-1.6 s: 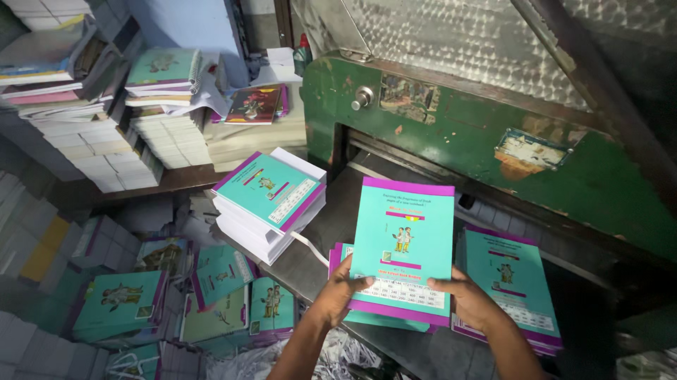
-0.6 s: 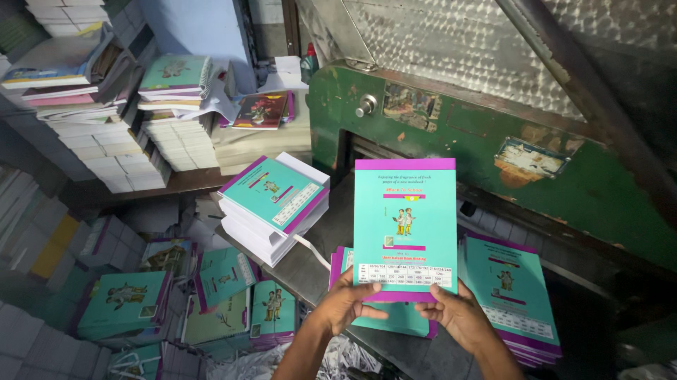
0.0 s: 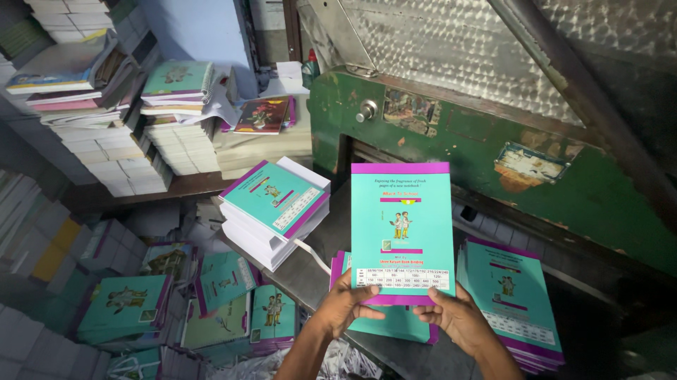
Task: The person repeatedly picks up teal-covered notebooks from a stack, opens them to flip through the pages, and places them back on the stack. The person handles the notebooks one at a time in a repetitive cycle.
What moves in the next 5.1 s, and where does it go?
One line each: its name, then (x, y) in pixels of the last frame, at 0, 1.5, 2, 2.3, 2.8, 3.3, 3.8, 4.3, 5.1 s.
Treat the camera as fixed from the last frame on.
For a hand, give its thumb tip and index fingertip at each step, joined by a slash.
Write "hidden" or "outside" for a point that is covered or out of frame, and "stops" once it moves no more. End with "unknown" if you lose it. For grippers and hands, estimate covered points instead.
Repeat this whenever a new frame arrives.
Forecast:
teal notebook with purple trim: (401, 232) (379, 227) (386, 241) (393, 246) (391, 262) (393, 266) stops
left hand: (378, 288)/(380, 269) (373, 297)/(371, 268) (398, 308)/(379, 268) (416, 317)/(383, 272) (350, 269)/(351, 258) (363, 275)/(352, 248) (362, 275)/(353, 251) (363, 275)/(353, 250) (358, 271)/(354, 251)
right hand: (434, 290)/(424, 280) (358, 265)/(381, 243) (388, 260)/(389, 249) (404, 261)/(401, 246) (428, 267)/(417, 253) (424, 278)/(419, 266) (422, 279)/(419, 268) (421, 280)/(418, 269) (426, 279)/(431, 274)

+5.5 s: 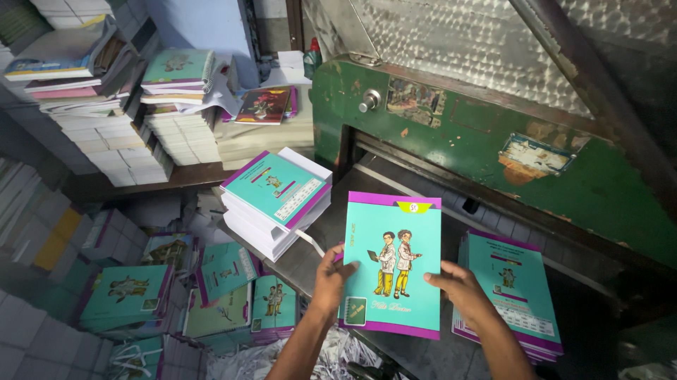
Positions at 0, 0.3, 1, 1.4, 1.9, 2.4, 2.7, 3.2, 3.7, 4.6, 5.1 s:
teal notebook with purple trim: (392, 264) (394, 260) (405, 267) (401, 273) (398, 274) (397, 275) (397, 275) (393, 272) (383, 259) (380, 273) (386, 272)
left hand: (357, 264)/(354, 247) (355, 266)/(359, 249) (364, 263)/(366, 257) (364, 271)/(365, 264) (363, 273)/(365, 269) (363, 273)/(365, 268) (362, 274)/(365, 269) (359, 271)/(361, 264) (340, 261)/(336, 249) (346, 273)/(344, 268) (345, 268)/(341, 262)
right hand: (425, 277)/(424, 268) (426, 279)/(424, 274) (427, 278)/(430, 275) (425, 283)/(428, 275) (423, 281)/(427, 283) (424, 281)/(427, 282) (423, 283)/(428, 285) (422, 280)/(433, 289) (425, 258)/(431, 248) (389, 274)/(389, 268) (436, 276)/(441, 269)

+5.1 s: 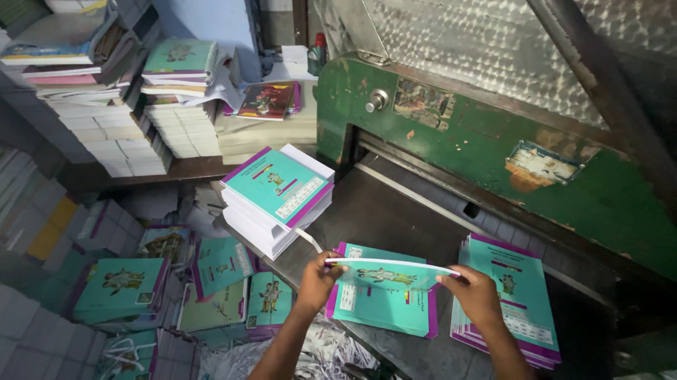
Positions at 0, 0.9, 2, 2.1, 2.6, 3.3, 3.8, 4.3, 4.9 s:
teal notebook with purple trim: (388, 273) (389, 274) (392, 267) (398, 264) (401, 259) (394, 262) stops
left hand: (347, 268)/(343, 262) (345, 270)/(342, 266) (332, 266)/(332, 258) (332, 263)/(330, 255) (376, 266)/(376, 241) (372, 261)/(370, 259) (371, 262)/(373, 257) (370, 266)/(371, 260) (370, 267)/(370, 262)
right hand: (439, 280)/(444, 272) (438, 280)/(442, 273) (444, 266)/(446, 259) (445, 255)/(452, 249) (418, 247)/(422, 235) (424, 255)/(429, 241) (438, 267)/(434, 256) (433, 272)/(433, 270) (433, 271)/(435, 272)

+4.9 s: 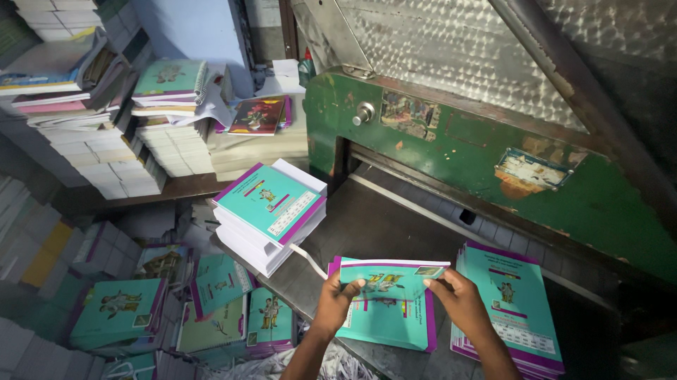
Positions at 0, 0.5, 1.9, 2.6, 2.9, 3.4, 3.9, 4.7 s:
teal notebook with purple trim: (390, 279) (390, 278) (378, 273) (389, 287) (391, 286) stops
left hand: (363, 282)/(363, 276) (363, 281)/(363, 276) (340, 278)/(335, 272) (334, 290)/(331, 270) (346, 279)/(346, 275) stops
right hand: (427, 283)/(429, 284) (427, 282)/(428, 284) (420, 272)/(420, 261) (403, 278)/(399, 268) (397, 281)/(395, 266) (361, 302)/(345, 271) (383, 302)/(369, 268) (413, 295)/(409, 267)

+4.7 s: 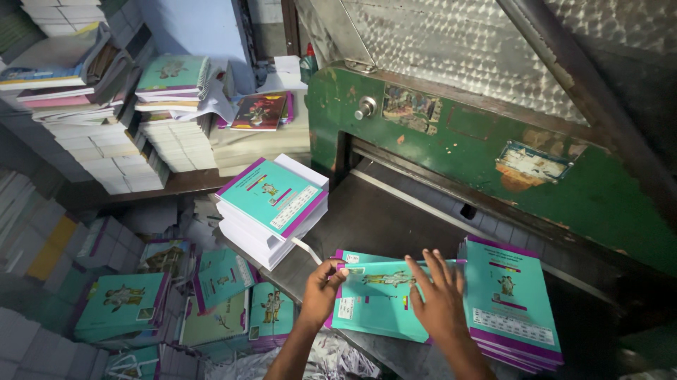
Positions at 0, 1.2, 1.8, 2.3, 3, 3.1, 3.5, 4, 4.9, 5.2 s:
left hand: (347, 272)/(346, 268) (345, 272)/(346, 268) (357, 270)/(363, 261) (400, 272)/(398, 264) (380, 246)/(383, 239) (377, 248)/(381, 244) (366, 259)/(369, 255) (378, 279)/(375, 266) (391, 270)/(391, 274) (387, 268)/(393, 274)
right hand: (413, 285)/(409, 258) (453, 266)/(457, 255) (454, 265)/(457, 254) (453, 266)/(458, 251) (433, 288)/(430, 278) (427, 288)/(421, 281) (433, 288)/(420, 284) (421, 276)/(424, 271) (405, 270)/(389, 275) (409, 269)/(390, 274)

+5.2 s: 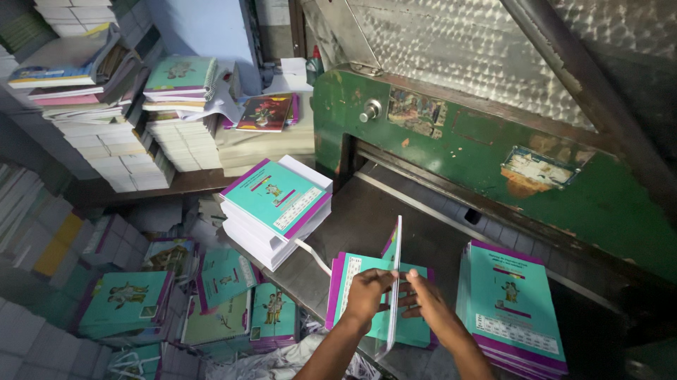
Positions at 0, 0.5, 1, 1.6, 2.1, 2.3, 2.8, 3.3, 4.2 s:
teal notebook with purple trim: (394, 283) (396, 286) (394, 290) (383, 301) stops
left hand: (393, 273)/(398, 278) (389, 271)/(397, 279) (366, 274)/(373, 276) (321, 276)/(320, 281) (320, 302)/(315, 294) (317, 303)/(313, 297) (310, 306)/(310, 298) stops
right hand: (414, 273)/(395, 278) (415, 275)/(399, 281) (420, 304)/(430, 284) (451, 315)/(451, 307) (449, 316)/(454, 309) (437, 315)/(448, 312) (442, 320)/(452, 307) (442, 320)/(452, 307) (445, 312)/(448, 308)

